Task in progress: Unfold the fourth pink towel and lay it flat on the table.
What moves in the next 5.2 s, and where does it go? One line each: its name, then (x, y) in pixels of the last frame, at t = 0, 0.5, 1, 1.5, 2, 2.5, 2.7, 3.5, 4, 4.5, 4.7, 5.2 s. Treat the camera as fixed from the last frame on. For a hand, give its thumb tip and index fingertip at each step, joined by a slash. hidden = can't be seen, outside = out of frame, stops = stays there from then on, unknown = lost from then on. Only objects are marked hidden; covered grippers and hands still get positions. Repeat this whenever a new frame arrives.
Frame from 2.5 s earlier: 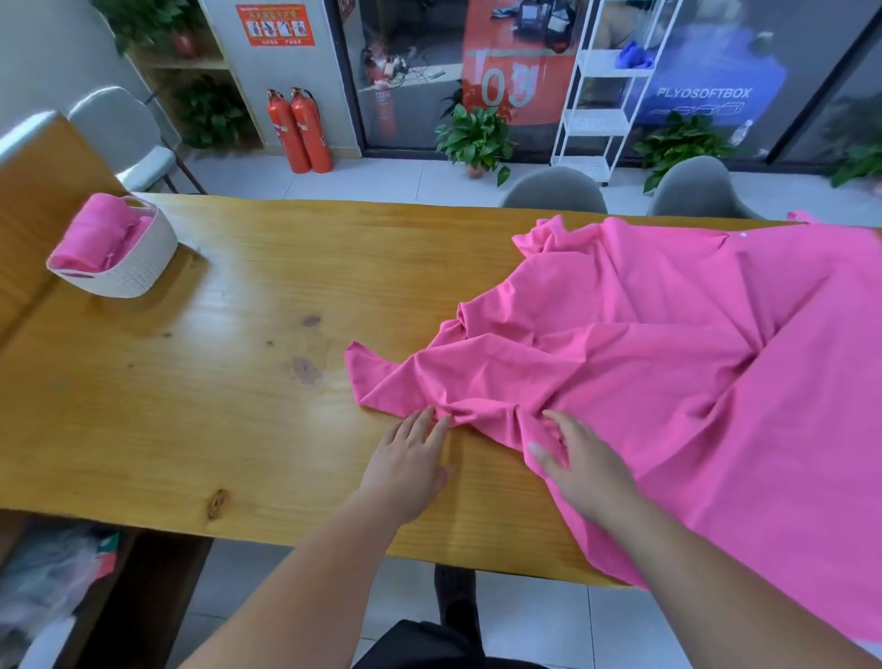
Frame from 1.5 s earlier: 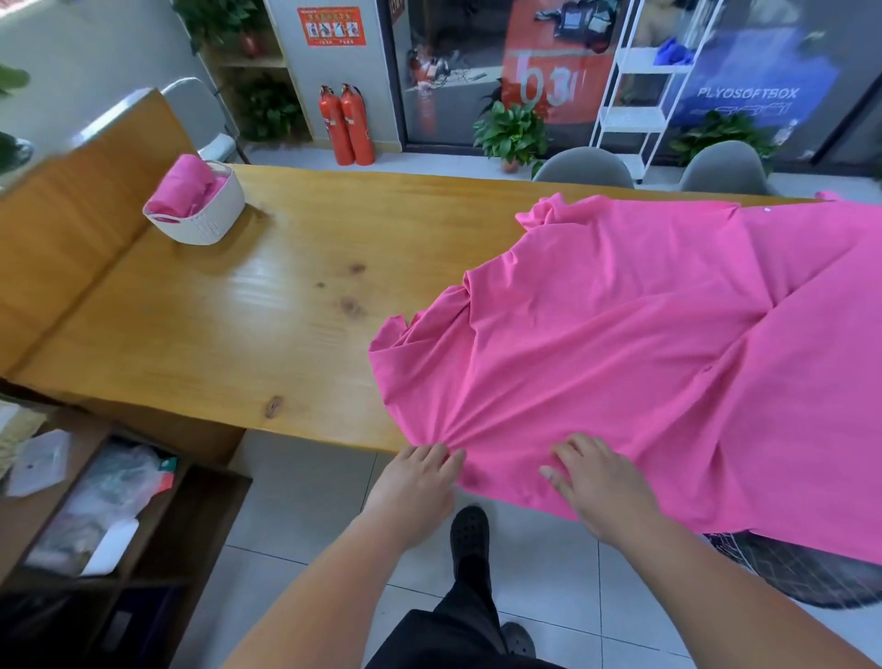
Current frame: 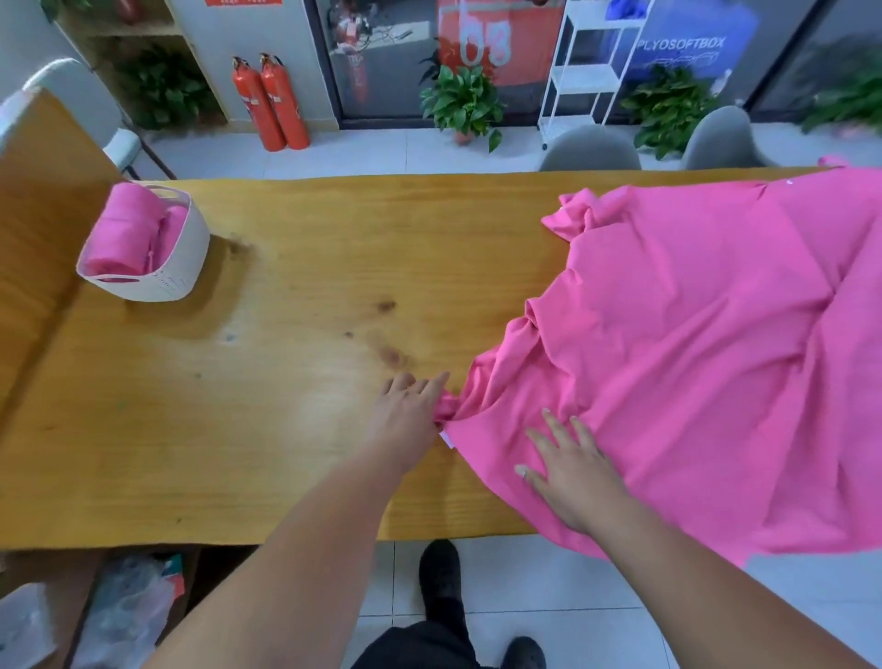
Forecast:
large pink towel: (689, 359) (671, 382) (680, 415) (694, 404) (705, 370) (650, 365) (629, 353) (561, 297) (498, 278) (450, 279) (443, 282) (454, 304)
left hand: (438, 421)/(442, 373) (380, 484)/(366, 452) (342, 548)/(321, 514) (401, 544)/(405, 488) (505, 401)/(500, 344) (449, 335)/(419, 310) (416, 318)/(388, 309) (390, 285)/(355, 265) (330, 249)/(304, 237) (317, 215)/(293, 190) (313, 206)/(289, 185) (295, 320)/(274, 296)
right hand: (518, 463)/(529, 423) (520, 496)/(530, 450) (526, 545)/(535, 486) (539, 531)/(549, 499) (531, 445)/(547, 402) (520, 393)/(536, 373) (495, 363)/(511, 358) (464, 285)/(476, 253) (422, 239)/(441, 222) (386, 206)/(406, 184) (381, 198)/(401, 175) (371, 291)/(395, 269)

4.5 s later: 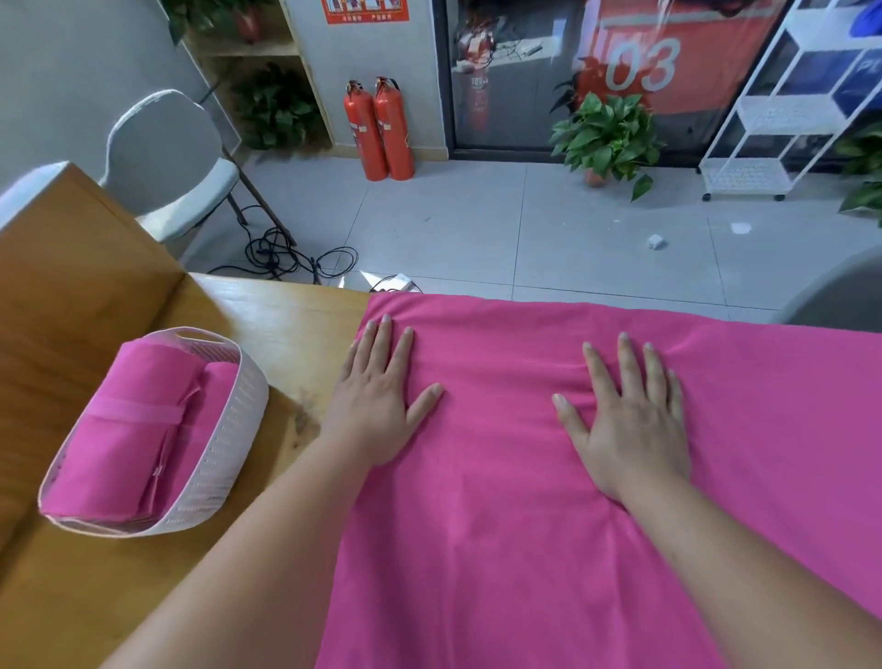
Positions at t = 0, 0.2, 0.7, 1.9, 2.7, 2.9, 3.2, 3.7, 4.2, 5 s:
large pink towel: (648, 510) (632, 507) (675, 575) outside stops
left hand: (437, 382)/(403, 327) (432, 362)/(397, 312) (379, 623)/(351, 547) outside outside outside outside outside unknown
right hand: (562, 393)/(596, 342) (551, 369)/(586, 322) (534, 608)/(574, 535) outside outside outside unknown

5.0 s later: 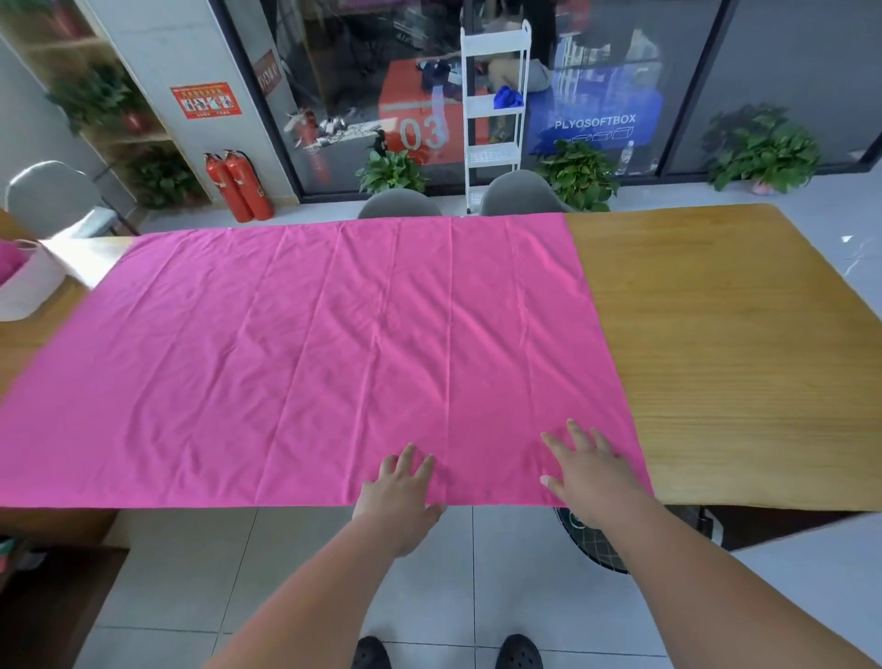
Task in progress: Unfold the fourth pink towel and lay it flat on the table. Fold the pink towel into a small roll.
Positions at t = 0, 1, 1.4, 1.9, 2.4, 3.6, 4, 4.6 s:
large pink towel: (331, 352) (331, 352) (331, 352) (331, 352) (331, 352) (331, 352) (298, 387) (294, 377)
left hand: (440, 501)/(430, 451) (119, 478)/(102, 440) outside outside (17, 390)/(13, 366) (10, 371)/(31, 339) (13, 359)/(26, 333) (36, 325)/(59, 308)
right hand: (541, 472)/(546, 426) (169, 446)/(190, 397) (38, 479)/(52, 433) outside (56, 376)/(83, 351) outside/(21, 369) (4, 398)/(21, 363) outside

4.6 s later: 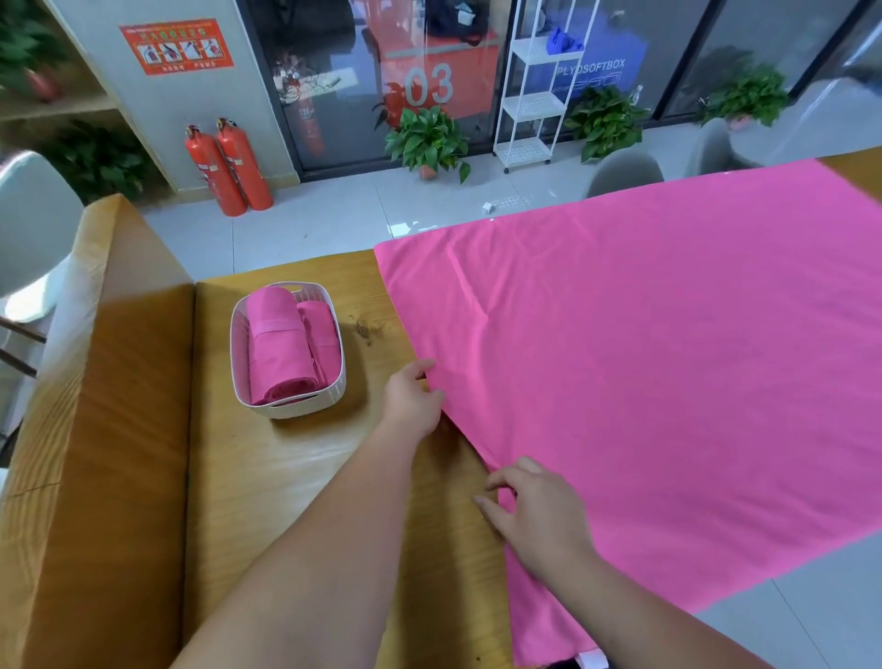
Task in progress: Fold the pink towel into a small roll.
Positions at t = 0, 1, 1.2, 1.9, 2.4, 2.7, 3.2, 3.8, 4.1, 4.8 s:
large pink towel: (648, 379) (749, 362) (776, 372) (862, 356) (859, 351) (863, 326) (865, 307) (849, 282) (853, 285) (819, 313)
left hand: (432, 399)/(432, 368) (530, 324)/(495, 277) (599, 292)/(548, 243) (878, 229)/(801, 205) outside outside outside outside outside outside
right hand: (477, 496)/(485, 492) (634, 442)/(614, 398) (702, 405)/(699, 353) outside outside outside outside outside outside outside

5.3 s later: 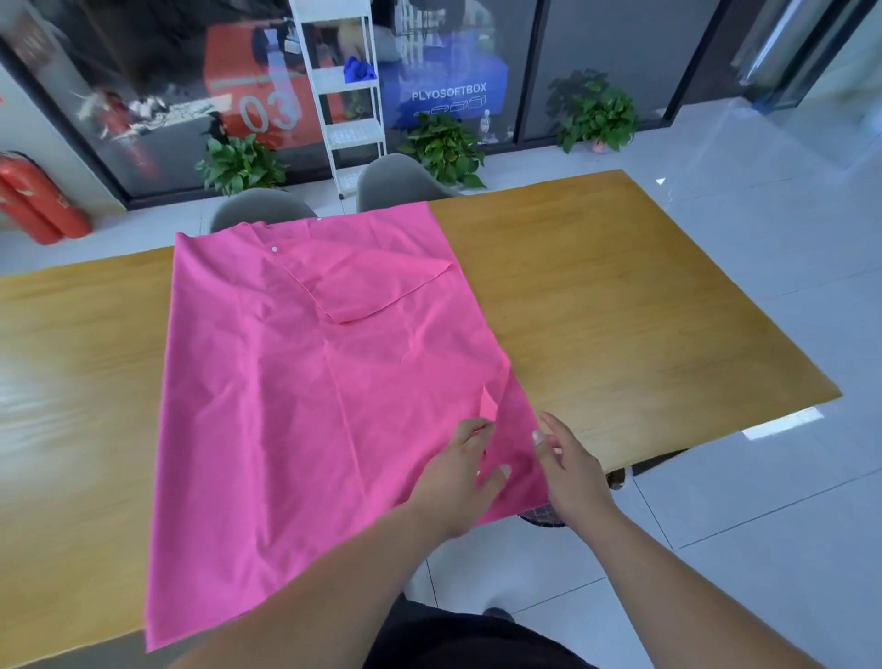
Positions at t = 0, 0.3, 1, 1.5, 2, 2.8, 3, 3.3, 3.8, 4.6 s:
large pink towel: (338, 379) (357, 388) (359, 395) (363, 396) (366, 395) (368, 398) (370, 400) (372, 405) (362, 405) (331, 416)
left hand: (504, 465)/(490, 427) (553, 500)/(554, 468) (373, 540)/(374, 530) (381, 577)/(378, 588) (372, 563)/(382, 580) (364, 574)/(367, 577) (376, 577)/(380, 583) (352, 604)/(354, 607) (266, 652)/(251, 645) (166, 653)/(142, 659)
right hand: (537, 435)/(538, 411) (557, 448)/(547, 434) (563, 463)/(560, 448) (567, 486)/(576, 490) (576, 497)/(582, 489) (567, 454)/(570, 451) (580, 503)/(581, 499) (558, 512)/(546, 517) (443, 561)/(442, 561) (377, 567)/(387, 569)

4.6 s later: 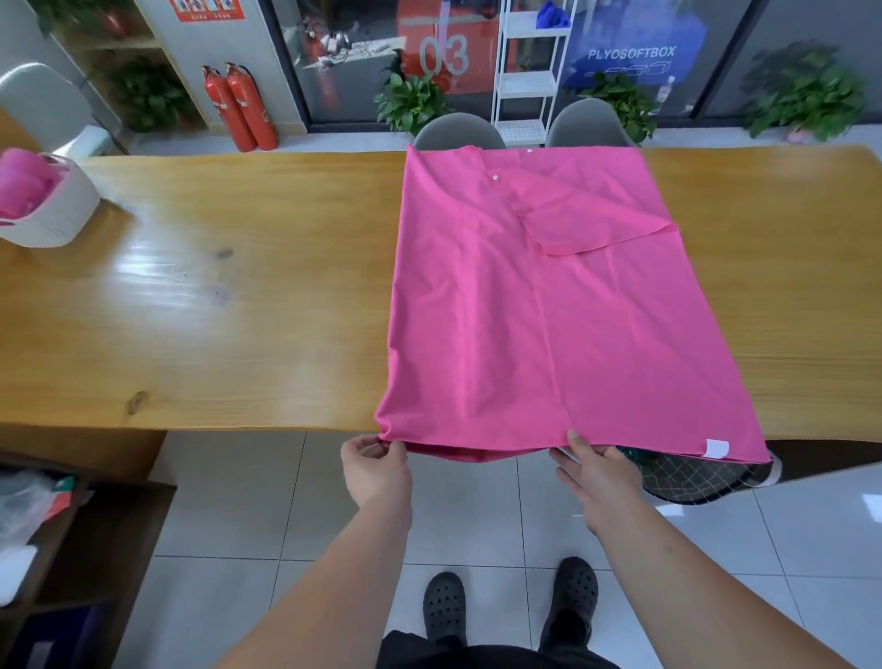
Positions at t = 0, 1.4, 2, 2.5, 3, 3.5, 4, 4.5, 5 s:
large pink towel: (551, 301) (547, 295) (532, 310) (509, 342) (517, 329) (515, 334) (516, 354) (517, 363) (510, 358)
left hand: (394, 442)/(378, 439) (382, 355)/(370, 353) (352, 407)/(363, 391) (321, 503)/(344, 491) (421, 439)/(416, 401) (443, 398)/(433, 367) (473, 401)/(462, 374) (490, 406)/(484, 361) (493, 366)/(479, 326)
right hand: (568, 435)/(571, 441) (573, 431)/(582, 437) (565, 447)/(569, 451) (559, 531)/(550, 533) (554, 446)/(571, 409) (579, 401)/(583, 382) (602, 397)/(606, 369) (604, 409)/(602, 379) (592, 385)/(594, 381)

